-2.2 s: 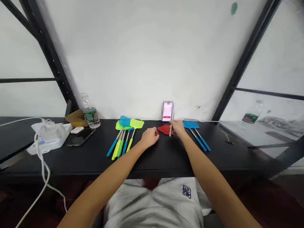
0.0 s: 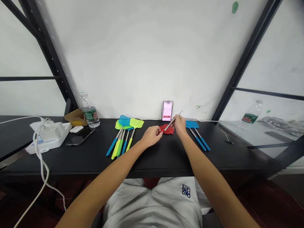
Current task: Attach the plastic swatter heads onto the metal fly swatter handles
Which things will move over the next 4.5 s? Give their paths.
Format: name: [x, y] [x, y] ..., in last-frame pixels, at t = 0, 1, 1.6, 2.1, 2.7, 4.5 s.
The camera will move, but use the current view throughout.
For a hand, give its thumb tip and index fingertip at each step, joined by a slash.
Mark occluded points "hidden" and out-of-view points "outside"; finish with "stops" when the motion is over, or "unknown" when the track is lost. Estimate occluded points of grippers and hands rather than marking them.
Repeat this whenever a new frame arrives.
metal swatter handle with red grip: [170, 124] [165, 124] [156, 121] [156, 121] [156, 121] [156, 125]
left hand: [162, 133]/[160, 134] [161, 130]/[159, 133] [157, 125]/[158, 127] [158, 126]/[157, 129] [157, 123]/[157, 127] [158, 123]/[159, 128]
right hand: [176, 113]/[174, 118] [168, 115]/[167, 120] [163, 127]/[170, 125] [161, 132]/[171, 125] [163, 130]/[170, 130] unknown

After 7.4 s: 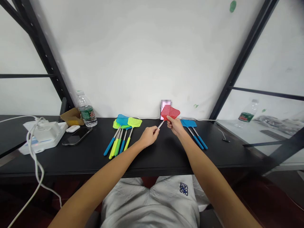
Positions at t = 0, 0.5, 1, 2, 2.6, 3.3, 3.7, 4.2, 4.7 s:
red plastic swatter head: [170, 113] [168, 112] [170, 114] [176, 114] [182, 114] [182, 116] [176, 115] [167, 111] [185, 107]
metal swatter handle with red grip: [156, 130] [155, 130] [156, 131] [159, 132] [162, 133] [161, 133] [159, 132] [156, 127] [168, 122]
right hand: [166, 116]/[170, 120] [161, 117]/[164, 124] [159, 119]/[166, 125] [166, 117]/[172, 122] [172, 117]/[177, 121] [173, 117]/[177, 121] [168, 117]/[170, 122] [157, 121]/[159, 129] unknown

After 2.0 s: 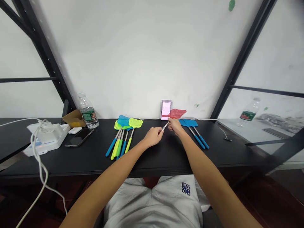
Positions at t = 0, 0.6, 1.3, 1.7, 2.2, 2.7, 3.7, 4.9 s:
red plastic swatter head: [177, 114] [183, 114] [182, 116] [176, 115] [167, 111] [185, 107] [189, 121] [187, 122]
metal swatter handle with red grip: [161, 132] [163, 133] [162, 133] [160, 132] [157, 127] [169, 122] [200, 134] [197, 136]
left hand: [164, 132]/[161, 136] [164, 135]/[161, 139] [162, 135]/[161, 140] [161, 133]/[160, 138] [159, 128]/[159, 132] [162, 131]/[160, 134] [148, 133]/[144, 130] [147, 133]/[140, 130]
right hand: [167, 117]/[173, 122] [173, 117]/[178, 121] [174, 117]/[178, 121] [168, 117]/[171, 122] [158, 121]/[160, 129] unknown

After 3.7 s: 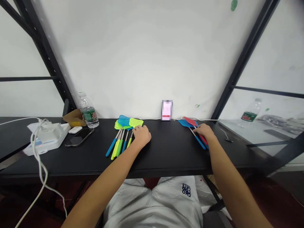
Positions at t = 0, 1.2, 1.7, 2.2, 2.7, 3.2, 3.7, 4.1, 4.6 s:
lime green plastic swatter head: [136, 122] [136, 123] [145, 124] [146, 122] [161, 126] [164, 128] [165, 130] stops
metal swatter handle with lime green grip: [131, 139] [131, 139] [137, 137] [143, 136] [149, 136] [151, 138] hidden hidden hidden
left hand: [149, 133]/[144, 130] [148, 133]/[141, 130] [142, 132]/[140, 129] [144, 132]/[143, 131] [154, 132]/[154, 135] [159, 134]/[158, 138] stops
right hand: [193, 131]/[197, 131] [195, 127]/[196, 129] [194, 126]/[195, 130] [172, 127]/[174, 131] [169, 124]/[170, 125] [166, 126]/[168, 121] [162, 134]/[160, 126] stops

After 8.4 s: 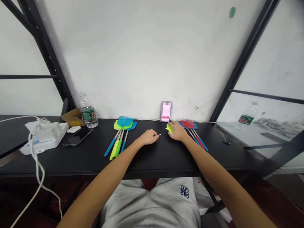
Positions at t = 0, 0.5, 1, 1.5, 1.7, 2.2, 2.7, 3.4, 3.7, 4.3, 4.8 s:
metal swatter handle with lime green grip: [150, 139] [150, 138] [150, 137] [153, 135] [154, 135] [156, 133] [156, 133] [160, 131] [159, 131] [157, 132] [157, 132]
left hand: [160, 136]/[153, 141] [158, 134]/[154, 140] [157, 134]/[154, 139] [158, 135]/[155, 138] [157, 135]/[155, 138] [157, 135]/[155, 139] [158, 135]/[155, 139] [162, 132]/[159, 136] [159, 125]/[158, 132] [152, 118]/[156, 129] [153, 118]/[157, 128]
right hand: [169, 132]/[168, 125] [164, 133]/[166, 125] [158, 135]/[158, 134] [161, 132]/[162, 132] [163, 130]/[163, 130] [167, 128]/[167, 127] [169, 127]/[168, 126] [170, 120]/[168, 128] [171, 119]/[172, 127] [168, 121]/[166, 130] [162, 125]/[161, 135]

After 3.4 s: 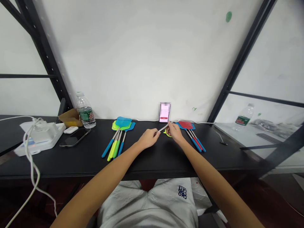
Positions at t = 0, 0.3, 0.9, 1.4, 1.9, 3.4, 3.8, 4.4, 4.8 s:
lime green plastic swatter head: [169, 133] [169, 133] [169, 133] [169, 133] [171, 133] [172, 132] [170, 131] [169, 131] [161, 107]
metal swatter handle with lime green grip: [158, 132] [157, 132] [155, 133] [155, 133] [151, 135] [148, 136] [148, 137] [147, 137] [146, 128]
left hand: [161, 132]/[158, 137] [158, 125]/[157, 133] [151, 119]/[155, 129] [152, 119]/[155, 129] [157, 133]/[155, 137] [156, 134]/[156, 137] [156, 135]/[156, 139] [156, 135]/[156, 138] [150, 123]/[151, 125]
right hand: [168, 121]/[166, 129] [169, 120]/[170, 128] [166, 122]/[164, 131] [161, 126]/[159, 136] [171, 123]/[175, 128] [175, 126]/[177, 130] [173, 125]/[175, 128] [172, 125]/[174, 128] [171, 121]/[170, 124]

